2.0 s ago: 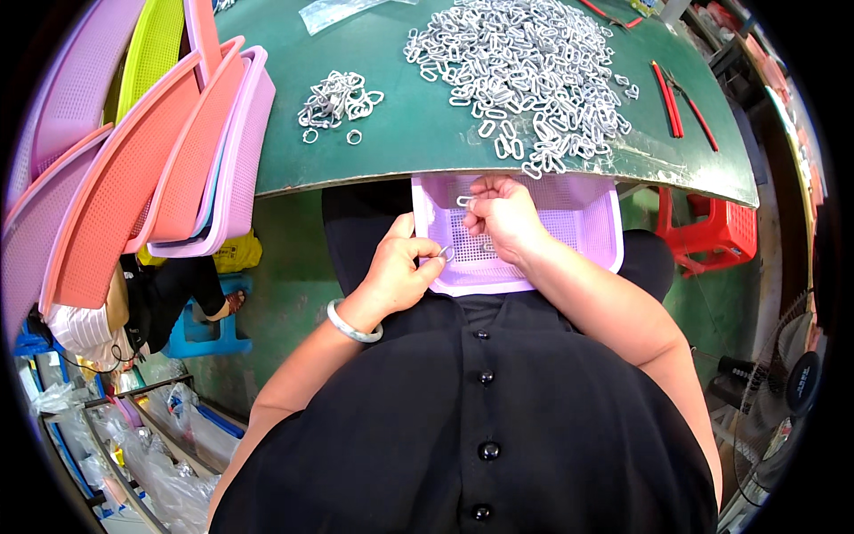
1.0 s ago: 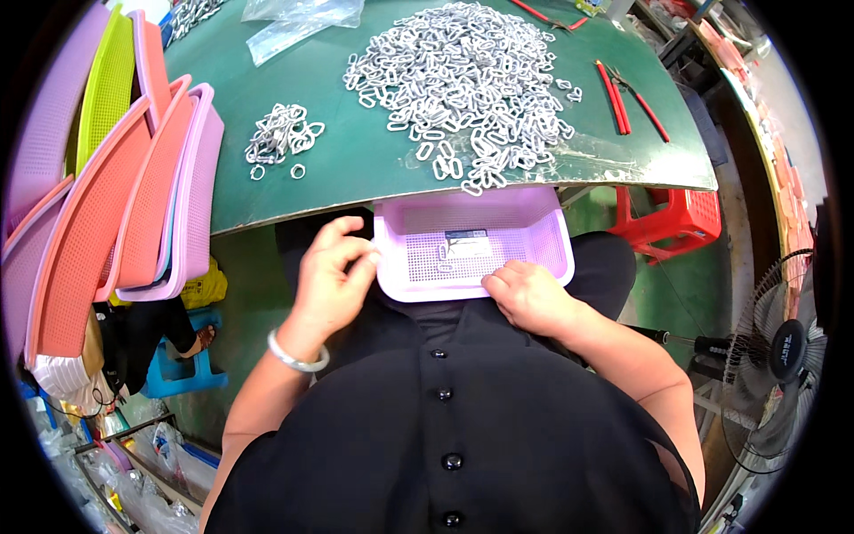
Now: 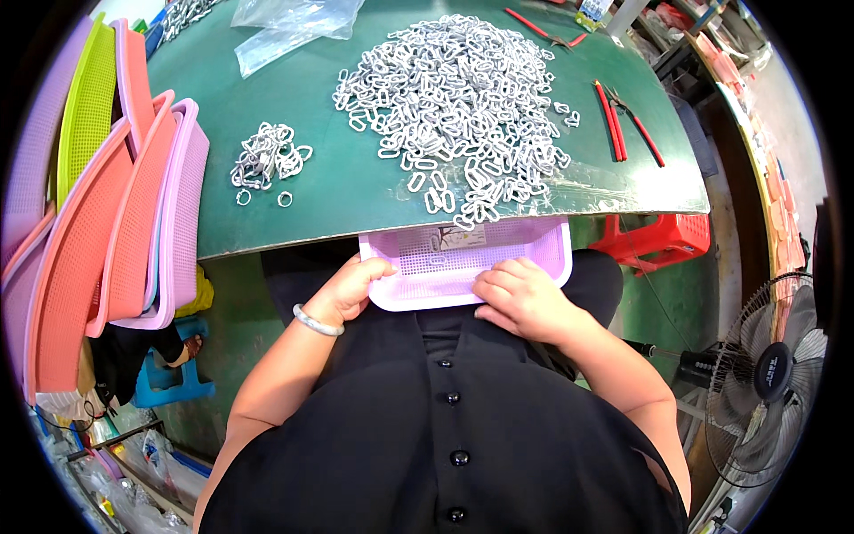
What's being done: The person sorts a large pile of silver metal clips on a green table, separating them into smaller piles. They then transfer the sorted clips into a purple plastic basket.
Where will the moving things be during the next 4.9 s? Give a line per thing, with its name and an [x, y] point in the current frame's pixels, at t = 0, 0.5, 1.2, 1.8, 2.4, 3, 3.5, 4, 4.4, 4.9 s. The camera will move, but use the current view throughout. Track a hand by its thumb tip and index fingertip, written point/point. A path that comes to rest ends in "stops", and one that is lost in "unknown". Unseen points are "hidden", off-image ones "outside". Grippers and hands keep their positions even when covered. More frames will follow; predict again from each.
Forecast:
left hand: [392, 268]/[404, 252] [389, 277]/[405, 255] [389, 283]/[404, 262] stops
right hand: [489, 309]/[482, 286] [485, 251]/[479, 236] [493, 226]/[488, 200] [416, 253]/[401, 206] [511, 236]/[509, 213] [508, 169]/[493, 147] [545, 140]/[540, 124] [531, 133]/[524, 118] [504, 142]/[495, 126] [501, 130]/[489, 110]

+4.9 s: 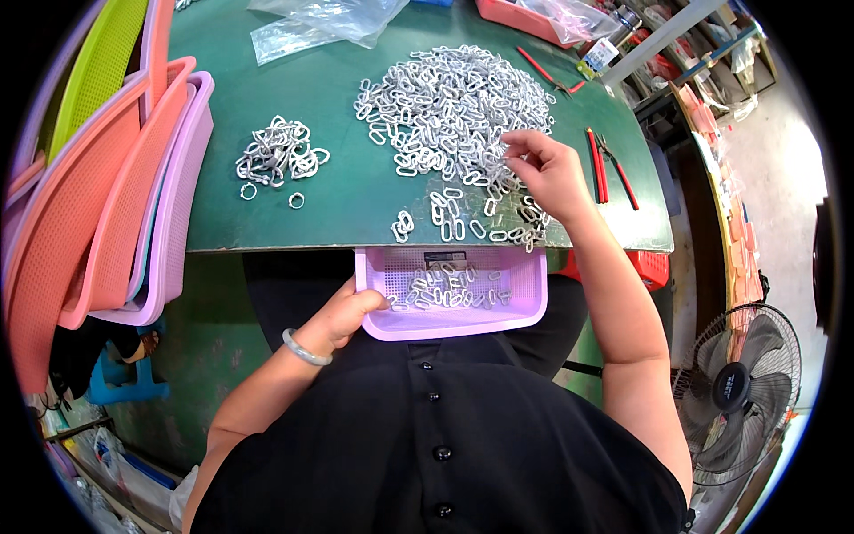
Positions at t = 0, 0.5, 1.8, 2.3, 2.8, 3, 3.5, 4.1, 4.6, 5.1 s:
purple plastic basket: [451, 291] [452, 291] [454, 276] [456, 286] [443, 289] [452, 288] [448, 299] [434, 297] [436, 292] [447, 294]
left hand: [384, 302]/[397, 277] [384, 304]/[395, 277] [401, 296]/[403, 257] [397, 303]/[402, 259] [388, 307]/[402, 266] [388, 306]/[403, 266] [384, 300]/[402, 273] [367, 303]/[387, 282] [371, 301]/[384, 277] [383, 301]/[392, 272]
right hand: [511, 165]/[503, 145] [512, 150]/[513, 134] [513, 115]/[503, 106] [444, 88]/[437, 86] [274, 84]/[260, 99] [353, 42]/[335, 46] [419, 210]/[408, 164] [473, 217]/[466, 182] [480, 204]/[474, 170] [459, 214]/[456, 171]

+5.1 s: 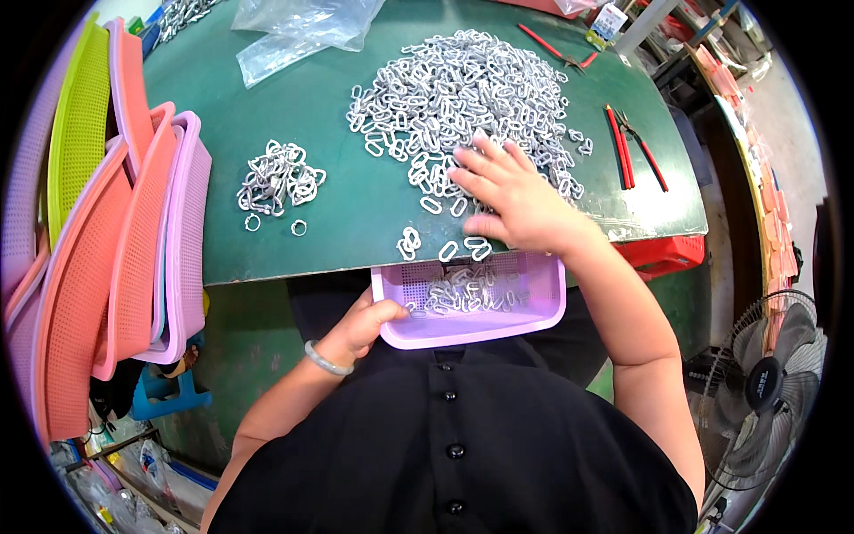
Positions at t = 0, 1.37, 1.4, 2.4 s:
right hand: [470, 221]/[462, 174] [491, 171]/[484, 165] [493, 172]/[484, 165] [482, 172]/[456, 154]

